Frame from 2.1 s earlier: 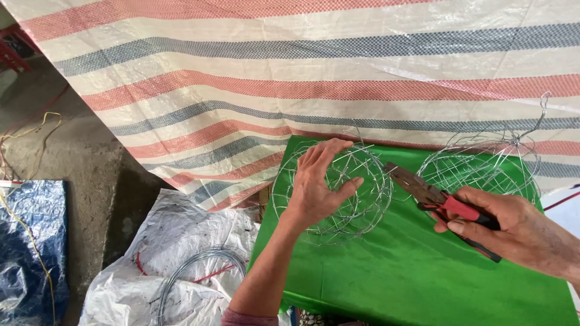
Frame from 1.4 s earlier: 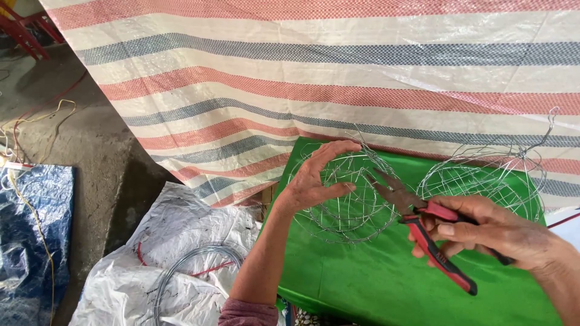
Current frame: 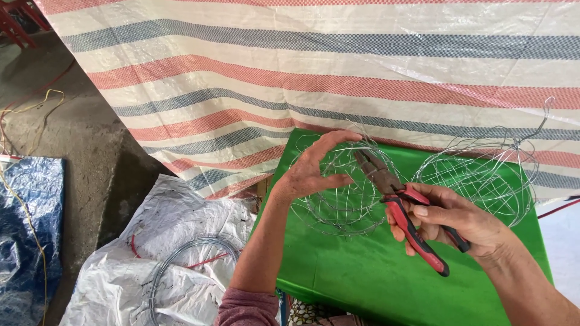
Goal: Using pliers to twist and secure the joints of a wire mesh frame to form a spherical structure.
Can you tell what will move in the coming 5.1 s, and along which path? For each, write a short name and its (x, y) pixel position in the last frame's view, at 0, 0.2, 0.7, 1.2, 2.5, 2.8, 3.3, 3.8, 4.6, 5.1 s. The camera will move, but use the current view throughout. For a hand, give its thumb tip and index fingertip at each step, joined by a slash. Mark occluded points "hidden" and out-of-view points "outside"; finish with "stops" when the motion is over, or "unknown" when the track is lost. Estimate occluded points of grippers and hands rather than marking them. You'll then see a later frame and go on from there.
red and black pliers: (399, 199) (397, 199) (404, 197) (415, 193) (404, 198) (398, 195) (398, 193) (422, 184) (489, 173) (526, 201)
wire mesh frame with loose ends: (343, 186) (342, 187) (340, 186) (345, 186) (352, 185) (347, 184) (340, 185) (341, 174) (339, 179) (334, 157)
left hand: (353, 180)/(359, 138) (358, 179)/(362, 139) (363, 177)/(367, 138) (367, 177)/(371, 140) (353, 175)/(358, 135) (354, 173)/(357, 135) (351, 162)/(350, 125) (351, 149)/(344, 117) (374, 161)/(371, 141) (388, 149)/(391, 134)
right hand: (414, 213)/(388, 202) (407, 215)/(387, 208) (413, 220)/(400, 222) (420, 219)/(416, 217) (414, 215)/(403, 215) (409, 217)/(403, 215) (409, 213)/(400, 210) (433, 207)/(422, 201) (507, 203)/(503, 187) (534, 234)/(543, 221)

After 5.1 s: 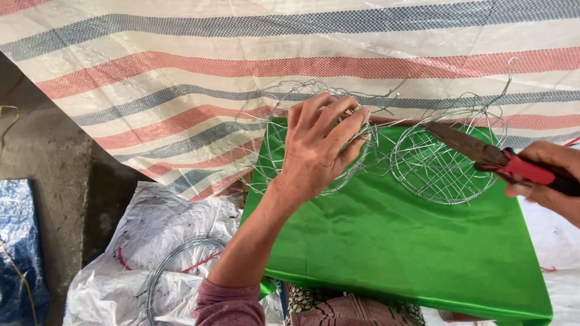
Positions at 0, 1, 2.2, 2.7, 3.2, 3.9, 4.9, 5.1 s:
red and black pliers: (498, 162) (444, 186) (470, 183) (470, 185) (470, 183) (469, 183) (455, 191) (455, 190)
wire mesh frame with loose ends: (310, 143) (301, 158) stops
left hand: (363, 128)/(364, 113) (360, 154)/(369, 139) (369, 159)/(373, 141) (369, 161)/(373, 141) (370, 161)/(373, 138) (370, 163)/(373, 141) (374, 169)/(377, 148) (377, 172)/(377, 152)
right hand: (508, 193)/(515, 179) (465, 207)/(448, 202) (490, 205)/(482, 202) (490, 206)/(484, 202) (492, 208)/(489, 197) (489, 205)/(484, 189) (468, 211)/(456, 187) (467, 211)/(466, 202)

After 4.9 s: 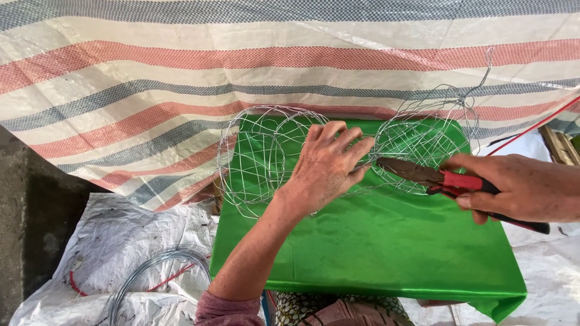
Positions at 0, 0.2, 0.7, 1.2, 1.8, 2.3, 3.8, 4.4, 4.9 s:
red and black pliers: (444, 183) (443, 182) (436, 177) (433, 159) (437, 187) (439, 189) (462, 185) (471, 180) (465, 187)
wire mesh frame with loose ends: (285, 160) (284, 160) (284, 159) (281, 160) (276, 163) (272, 166) (279, 165) stops
left hand: (366, 165)/(369, 142) (368, 168)/(368, 146) (355, 168)/(365, 145) (353, 162)/(362, 141) (345, 163)/(354, 131) (338, 158)/(344, 138) (341, 171)/(356, 161) (343, 170)/(357, 159) (346, 165)/(361, 163)
right hand: (459, 202)/(444, 179) (457, 202)/(454, 193) (467, 193)/(461, 185) (451, 149)/(462, 143) (451, 209)/(434, 212) (457, 211)/(434, 212) (486, 205)/(461, 205) (500, 201)/(466, 193) (489, 205)/(460, 204)

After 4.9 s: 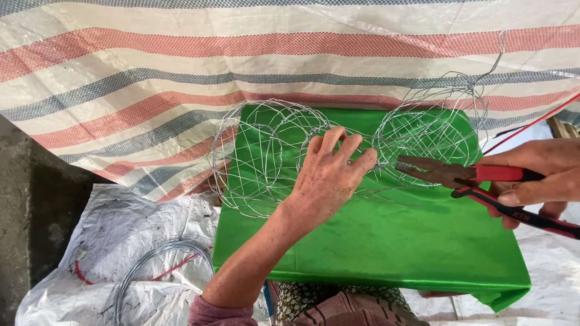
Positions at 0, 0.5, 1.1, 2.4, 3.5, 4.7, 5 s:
red and black pliers: (471, 180) (472, 179) (469, 180) (444, 175) (440, 149) (370, 157) (368, 155)
wire mesh frame with loose ends: (281, 158) (281, 157) (281, 157) (279, 154) (300, 143) (303, 169) (306, 169)
left hand: (347, 157)/(364, 155) (348, 156)/(365, 153) (350, 158)/(364, 151) (351, 163)/(365, 143) (297, 85)/(288, 53) (346, 151)/(288, 102) (324, 161)/(291, 101)
right hand: (495, 199)/(465, 198) (497, 199)/(464, 196) (495, 201)/(478, 205) (462, 199)/(451, 181) (442, 176)/(427, 169) (347, 174)/(352, 179) (347, 173)/(350, 178)

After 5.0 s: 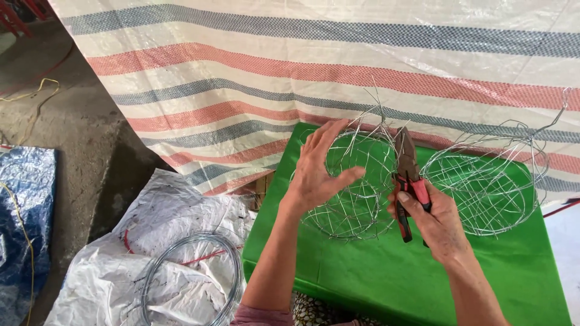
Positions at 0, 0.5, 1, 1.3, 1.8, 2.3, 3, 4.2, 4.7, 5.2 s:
red and black pliers: (410, 181) (410, 155) (407, 145) (400, 144) (401, 144) (409, 144) (402, 142) (404, 146) stops
wire mesh frame with loose ends: (349, 181) (351, 180) (361, 181) (357, 181) (356, 180) (357, 181) (352, 181) (347, 177) stops
left hand: (367, 176)/(346, 121) (371, 176)/(359, 108) (383, 175)/(368, 113) (384, 168)/(371, 112) (383, 164)/(374, 122) (386, 160)/(377, 120) (383, 153)/(375, 132) unknown
right hand: (387, 194)/(389, 199) (396, 172)/(408, 169) (388, 165)/(401, 154) (380, 162)/(393, 151) (380, 164)/(391, 156) (382, 160)/(394, 154) (384, 158)/(389, 159) (391, 162)/(390, 152) stops

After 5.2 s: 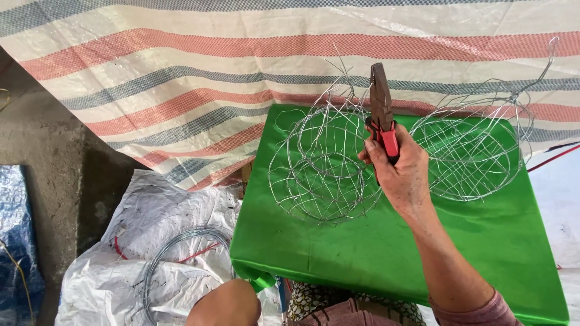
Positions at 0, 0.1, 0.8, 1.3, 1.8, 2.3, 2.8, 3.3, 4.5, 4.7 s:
red and black pliers: (383, 124) (382, 125) (382, 130) (394, 145) (454, 166) (516, 134) (508, 129) (512, 129) outside outside
wire mesh frame with hook: (468, 148) (468, 148) (468, 148) (468, 148) (468, 148) (468, 148) (468, 148) (468, 148) (507, 227) (494, 228)
right hand: (369, 142)/(368, 133) (370, 143)/(368, 134) (370, 148)/(368, 137) (383, 162)/(384, 147) (436, 176)/(434, 163) (495, 139)/(494, 129) (486, 137)/(484, 132) (491, 136)/(484, 131) outside (565, 219)/(578, 199)

